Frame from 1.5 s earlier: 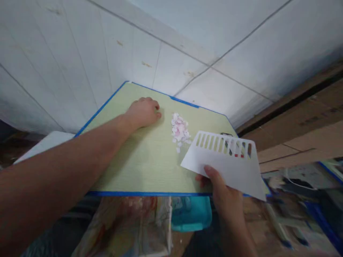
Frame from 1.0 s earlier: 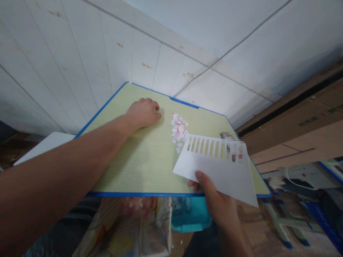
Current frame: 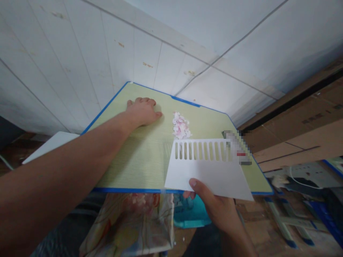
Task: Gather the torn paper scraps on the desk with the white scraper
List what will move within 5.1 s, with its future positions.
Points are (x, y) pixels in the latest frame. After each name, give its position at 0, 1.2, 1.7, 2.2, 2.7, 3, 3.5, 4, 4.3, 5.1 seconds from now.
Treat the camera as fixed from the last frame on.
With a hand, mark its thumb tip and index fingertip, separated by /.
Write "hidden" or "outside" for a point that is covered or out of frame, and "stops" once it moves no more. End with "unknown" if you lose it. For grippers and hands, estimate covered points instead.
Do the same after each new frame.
white slotted plastic scraper: (206, 167) (199, 167) (234, 150) (213, 144) (216, 150) (222, 162) (226, 160) (225, 154) (212, 136) (216, 151)
left hand: (162, 112)/(155, 104) (161, 113)/(155, 107) (158, 113)/(153, 107) (156, 110)/(152, 106) (154, 109)/(149, 105) (154, 108)/(149, 105) (151, 103)/(144, 99) (138, 114)/(128, 106) (140, 114)/(133, 108) (138, 111)/(129, 108)
right hand: (188, 179)/(191, 196) (184, 177)/(184, 195) (216, 152)/(214, 171) (198, 149)/(198, 166) (204, 158)/(204, 174) (210, 172)/(214, 186) (215, 173)/(217, 186) (212, 159)/(208, 172) (198, 142)/(195, 151) (204, 159)/(200, 171)

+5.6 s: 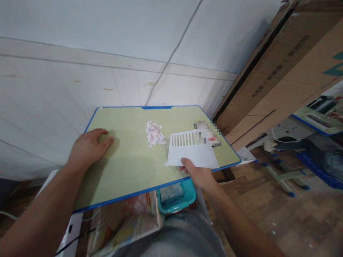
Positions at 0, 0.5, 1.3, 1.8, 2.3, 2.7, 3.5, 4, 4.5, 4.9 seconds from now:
white slotted plastic scraper: (191, 148) (194, 150) (192, 152) (198, 138) (188, 138) (186, 141) (179, 150) (176, 152) (176, 155) (173, 157)
right hand: (181, 159)/(183, 170) (183, 160)/(186, 172) (187, 165)/(189, 174) (186, 144)/(186, 151) (177, 145)/(179, 157) (175, 150)/(176, 160) (170, 160)/(172, 173) (167, 164)/(171, 178) (167, 169)/(171, 181) (163, 170)/(170, 183)

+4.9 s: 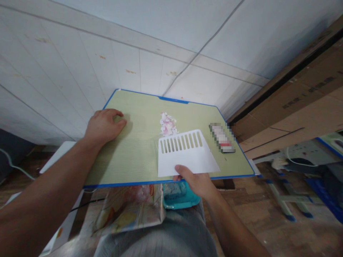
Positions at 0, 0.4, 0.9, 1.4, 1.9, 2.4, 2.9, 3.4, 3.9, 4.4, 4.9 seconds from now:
white slotted plastic scraper: (185, 153) (182, 157) (209, 138) (204, 130) (205, 130) (204, 132) (206, 135) (204, 140) (206, 146) (205, 148) (202, 151)
right hand: (174, 164)/(178, 179) (169, 170)/(173, 182) (195, 143)/(193, 151) (191, 133)/(190, 141) (192, 134)/(191, 142) (193, 138)/(192, 145) (194, 142)/(193, 151) (193, 147)/(193, 157) (195, 154)/(196, 166) (195, 159)/(196, 167) (194, 162)/(195, 164)

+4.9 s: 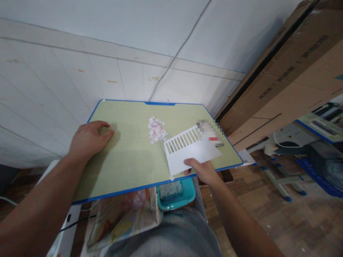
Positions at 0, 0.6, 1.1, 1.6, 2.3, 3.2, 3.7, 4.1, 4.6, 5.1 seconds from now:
white slotted plastic scraper: (190, 149) (189, 151) (190, 150) (188, 151) (190, 149) (173, 130) (177, 133) (179, 132) (175, 131) (172, 133)
right hand: (184, 161)/(186, 163) (184, 163)/(186, 165) (184, 160)/(186, 164) (183, 163)/(186, 167) (183, 159)/(186, 167) (163, 139)/(164, 145) (167, 142)/(169, 150) (168, 140)/(169, 148) (165, 139)/(167, 148) (161, 142)/(163, 150)

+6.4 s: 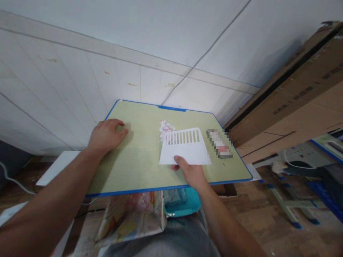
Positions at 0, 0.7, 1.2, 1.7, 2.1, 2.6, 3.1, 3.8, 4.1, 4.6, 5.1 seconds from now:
white slotted plastic scraper: (184, 147) (181, 157) (179, 155) (179, 155) (180, 152) (175, 159) (198, 133) (182, 129) (183, 132) (182, 134) (178, 143)
left hand: (125, 128)/(123, 125) (125, 128)/(123, 125) (125, 128)/(123, 125) (125, 129)/(122, 125) (126, 130)/(124, 125) (126, 130)/(124, 127) (135, 118)/(134, 117) (142, 119)/(143, 118) (143, 119)/(143, 117) stops
right hand: (173, 157)/(175, 167) (173, 167)/(175, 174) (169, 167)/(171, 172) (170, 168)/(172, 173) (171, 166)/(172, 165) (170, 172)/(170, 165) (187, 138)/(187, 143) (174, 139)/(177, 148) (176, 144)/(180, 152) (177, 147)/(180, 153) (177, 157)/(179, 159)

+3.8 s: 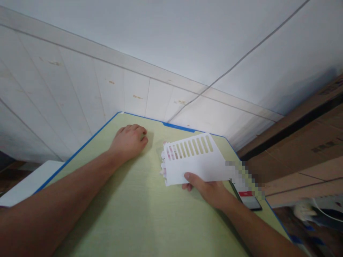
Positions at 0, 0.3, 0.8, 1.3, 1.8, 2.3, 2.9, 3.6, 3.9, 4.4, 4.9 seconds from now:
white slotted plastic scraper: (195, 160) (196, 165) (195, 170) (189, 183) (183, 188) (185, 188) (185, 195) (188, 198) (188, 202) (188, 202) (188, 206)
left hand: (144, 137)/(146, 135) (146, 137)/(146, 134) (146, 137)/(145, 134) (148, 136)/(145, 133) (147, 136)/(144, 132) (148, 136)/(145, 132) (148, 136)/(145, 133) (148, 137)/(146, 133) (148, 136)/(146, 132) (148, 138)/(148, 133) (156, 135)/(155, 134)
right hand: (183, 174)/(186, 187) (186, 184)/(190, 198) (186, 191)/(190, 201) (185, 211)/(188, 211) (185, 221)/(185, 216) (187, 221)/(184, 215) (190, 231)/(187, 221) (196, 229)/(196, 224) (196, 233)/(195, 226) (195, 234)/(193, 227) (195, 238)/(193, 230)

